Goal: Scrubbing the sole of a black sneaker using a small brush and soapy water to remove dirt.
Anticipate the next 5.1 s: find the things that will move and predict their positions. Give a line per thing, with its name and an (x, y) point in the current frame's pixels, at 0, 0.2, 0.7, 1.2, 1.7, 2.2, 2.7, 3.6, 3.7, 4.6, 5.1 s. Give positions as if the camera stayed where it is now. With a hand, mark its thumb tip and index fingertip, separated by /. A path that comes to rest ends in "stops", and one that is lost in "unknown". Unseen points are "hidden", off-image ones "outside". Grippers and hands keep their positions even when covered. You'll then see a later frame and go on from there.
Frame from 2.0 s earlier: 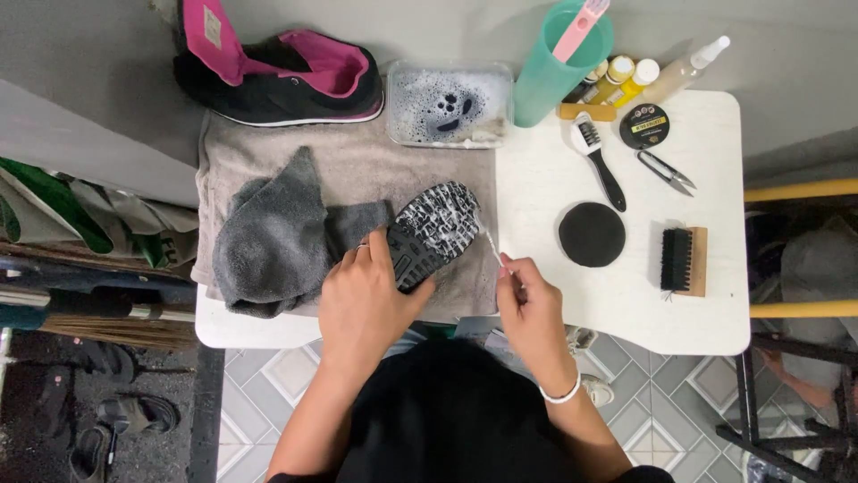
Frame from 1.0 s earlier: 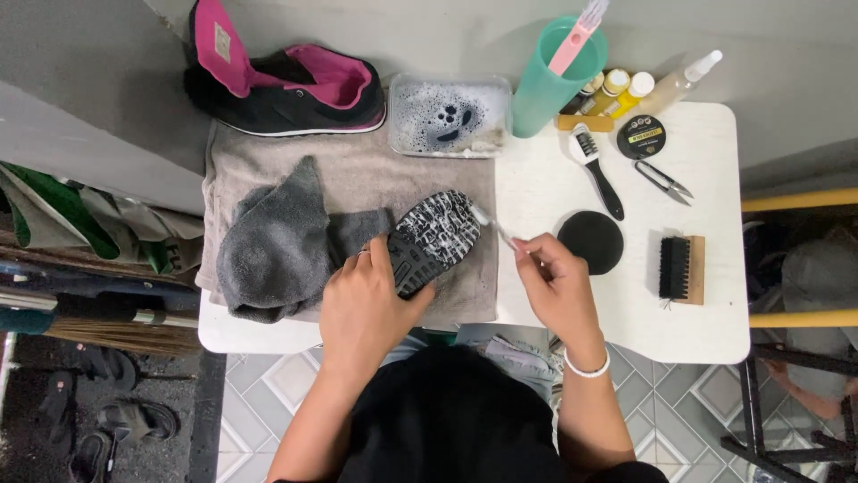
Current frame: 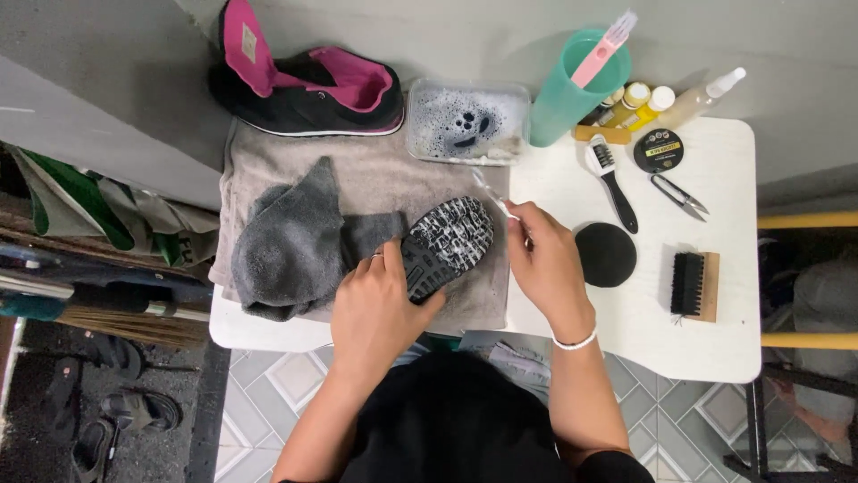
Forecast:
white and pink toothbrush: (505, 211) (514, 205) (490, 279) (494, 281) (496, 282) (483, 283) (501, 206) (495, 193) (514, 193) (509, 259) (524, 265)
right hand: (514, 222)/(506, 219) (525, 226)/(517, 217) (497, 287)/(491, 293) (499, 294)/(497, 300) (505, 294)/(498, 303) (492, 297)/(488, 303) (511, 220)/(504, 211) (503, 206)/(494, 196) (529, 210)/(518, 200) (518, 271)/(514, 271) (533, 275)/(528, 277)

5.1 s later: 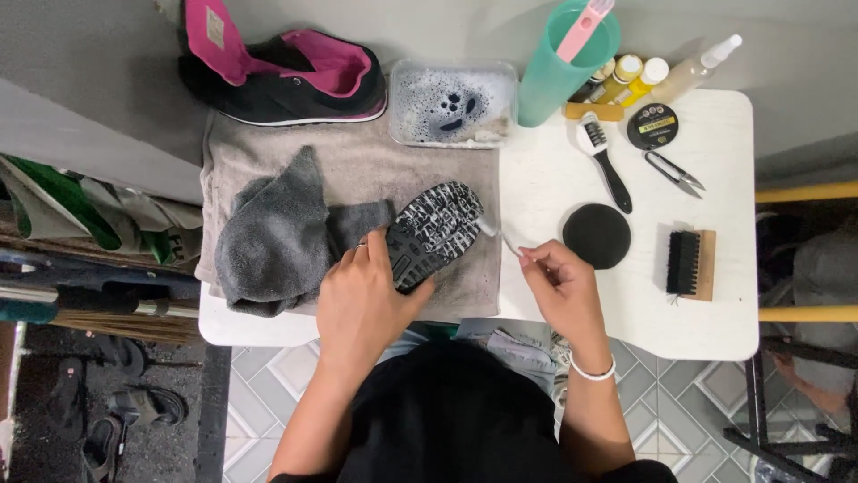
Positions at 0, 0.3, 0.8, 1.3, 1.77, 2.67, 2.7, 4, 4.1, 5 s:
white and pink toothbrush: (516, 251) (511, 253) (513, 238) (517, 242) (502, 249) (489, 252) (484, 261) (518, 266) (518, 256) (531, 247)
right hand: (526, 261)/(521, 263) (519, 263)/(512, 265) (525, 251)/(516, 251) (530, 253)/(523, 254) (515, 257)/(508, 258) (501, 266)/(495, 264) (496, 273)/(490, 271) (529, 279)/(526, 282) (525, 267)/(519, 270) (544, 260)/(539, 256)

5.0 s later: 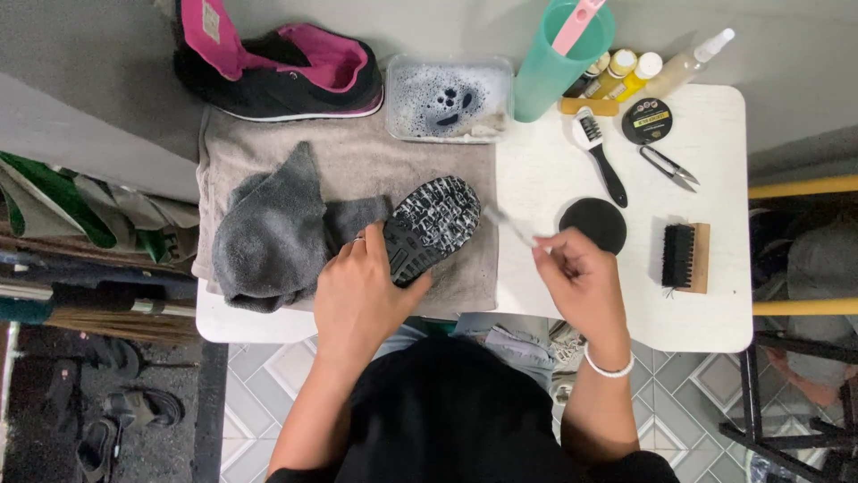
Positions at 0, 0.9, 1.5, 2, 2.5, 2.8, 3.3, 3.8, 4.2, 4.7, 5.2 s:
white and pink toothbrush: (528, 240) (507, 225) (487, 259) (503, 242) (483, 235) (481, 240) (515, 259) (510, 242) (502, 245) (509, 241) (513, 192)
right hand: (541, 252)/(537, 249) (515, 240)/(508, 229) (497, 272)/(488, 278) (509, 255)/(504, 256) (493, 253)/(484, 248) (492, 258)/(483, 250) (524, 272)/(516, 267) (518, 255)/(509, 253) (512, 261)/(503, 260) (521, 255)/(511, 252) (525, 209)/(516, 202)

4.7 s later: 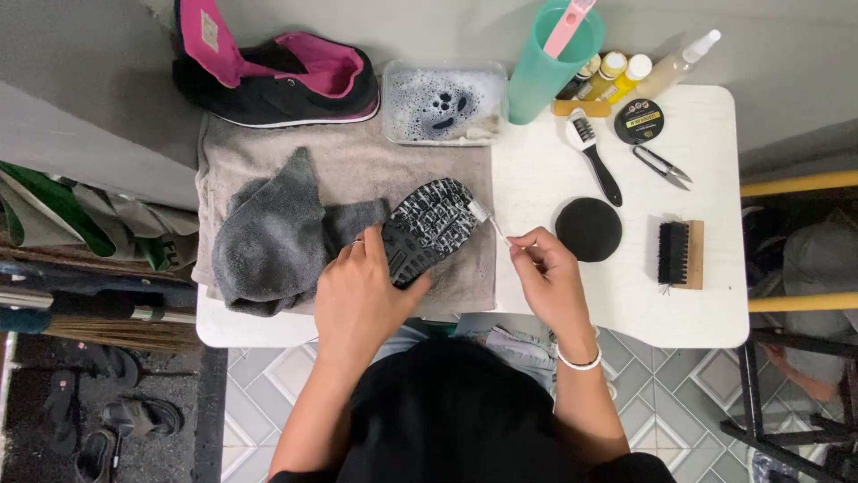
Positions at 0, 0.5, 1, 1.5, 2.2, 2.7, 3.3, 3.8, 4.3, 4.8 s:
black sneaker with treaded sole: (424, 236) (425, 235) (424, 234) (424, 235) (422, 232) (422, 233) (424, 231) (424, 232) (424, 232) (404, 228)
white and pink toothbrush: (507, 239) (509, 190) (522, 193) (489, 183) (518, 161) (447, 151) (480, 128) (494, 122) (481, 128) (500, 135)
left hand: (432, 280)/(374, 239) (430, 281)/(374, 239) (429, 280)/(374, 236) (430, 279)/(373, 236) (428, 277)/(372, 235) (427, 276)/(373, 234) (427, 279)/(372, 235) (427, 278)/(373, 236) (427, 278)/(372, 234) (407, 271)/(355, 236)
right hand: (518, 252)/(509, 250) (522, 207)/(513, 200) (532, 210)/(528, 201) (493, 201)/(489, 196) (526, 175)/(522, 168) (458, 171)/(451, 163) (489, 140)/(483, 132) (496, 127)/(493, 118) (487, 139)/(482, 134) (507, 162)/(503, 144)

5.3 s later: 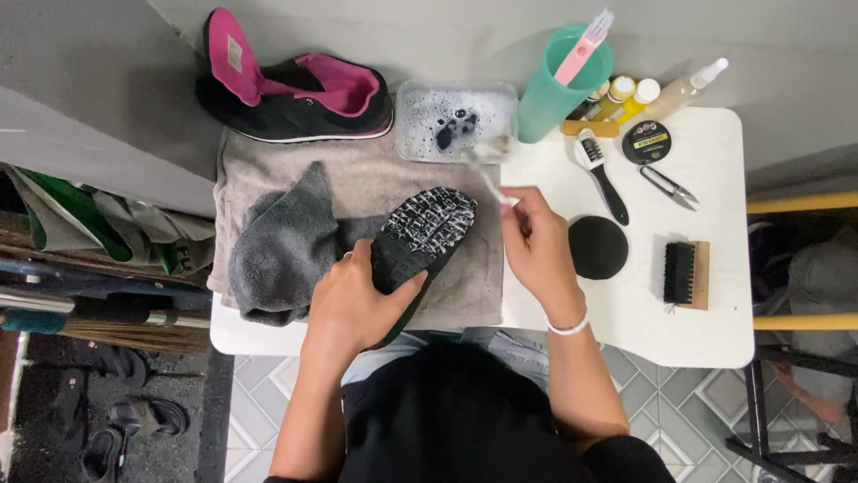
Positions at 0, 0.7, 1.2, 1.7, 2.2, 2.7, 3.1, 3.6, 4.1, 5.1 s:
black sneaker with treaded sole: (414, 248) (422, 251) (436, 254) (436, 256) (434, 262) (437, 261) (446, 285) (442, 302) (464, 263) (449, 269)
white and pink toothbrush: (500, 196) (514, 179) (484, 247) (482, 247) (473, 263) (488, 257) (491, 282) (501, 290) (516, 254) (501, 259)
left hand: (425, 279)/(368, 251) (426, 293)/(373, 255) (442, 299)/(385, 259) (445, 300)/(390, 261) (446, 304)/(389, 277) (444, 304)/(389, 273) (451, 332)/(394, 286) (444, 336)/(396, 291) (460, 306)/(418, 254) (453, 313)/(402, 264)
right hand: (508, 210)/(500, 198) (518, 199)/(513, 191) (489, 266)/(485, 270) (490, 261)/(483, 270) (478, 275)/(476, 282) (494, 270)/(486, 276) (495, 292)/(489, 297) (503, 303)/(497, 296) (521, 270)/(511, 275) (503, 271)/(497, 280)

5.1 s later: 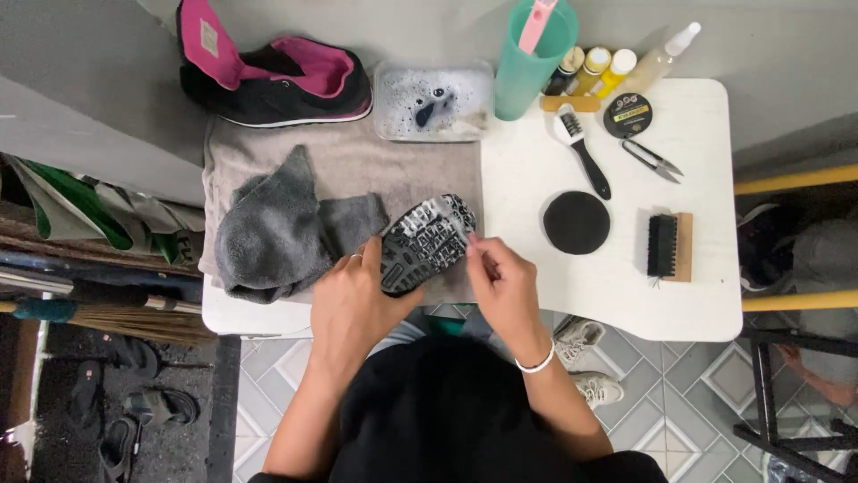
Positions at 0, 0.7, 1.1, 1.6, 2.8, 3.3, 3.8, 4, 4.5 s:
white and pink toothbrush: (469, 237) (470, 244) (467, 244) (445, 251) (474, 234) (489, 231) (479, 242) (478, 244) (472, 249)
right hand: (471, 249)/(466, 258) (473, 254)/(467, 265) (469, 255)/(461, 267) (447, 264)/(444, 273) (477, 244)/(476, 247) (492, 239)/(486, 239) (483, 255)/(478, 258) (482, 259)/(478, 267) (474, 261)/(468, 269)

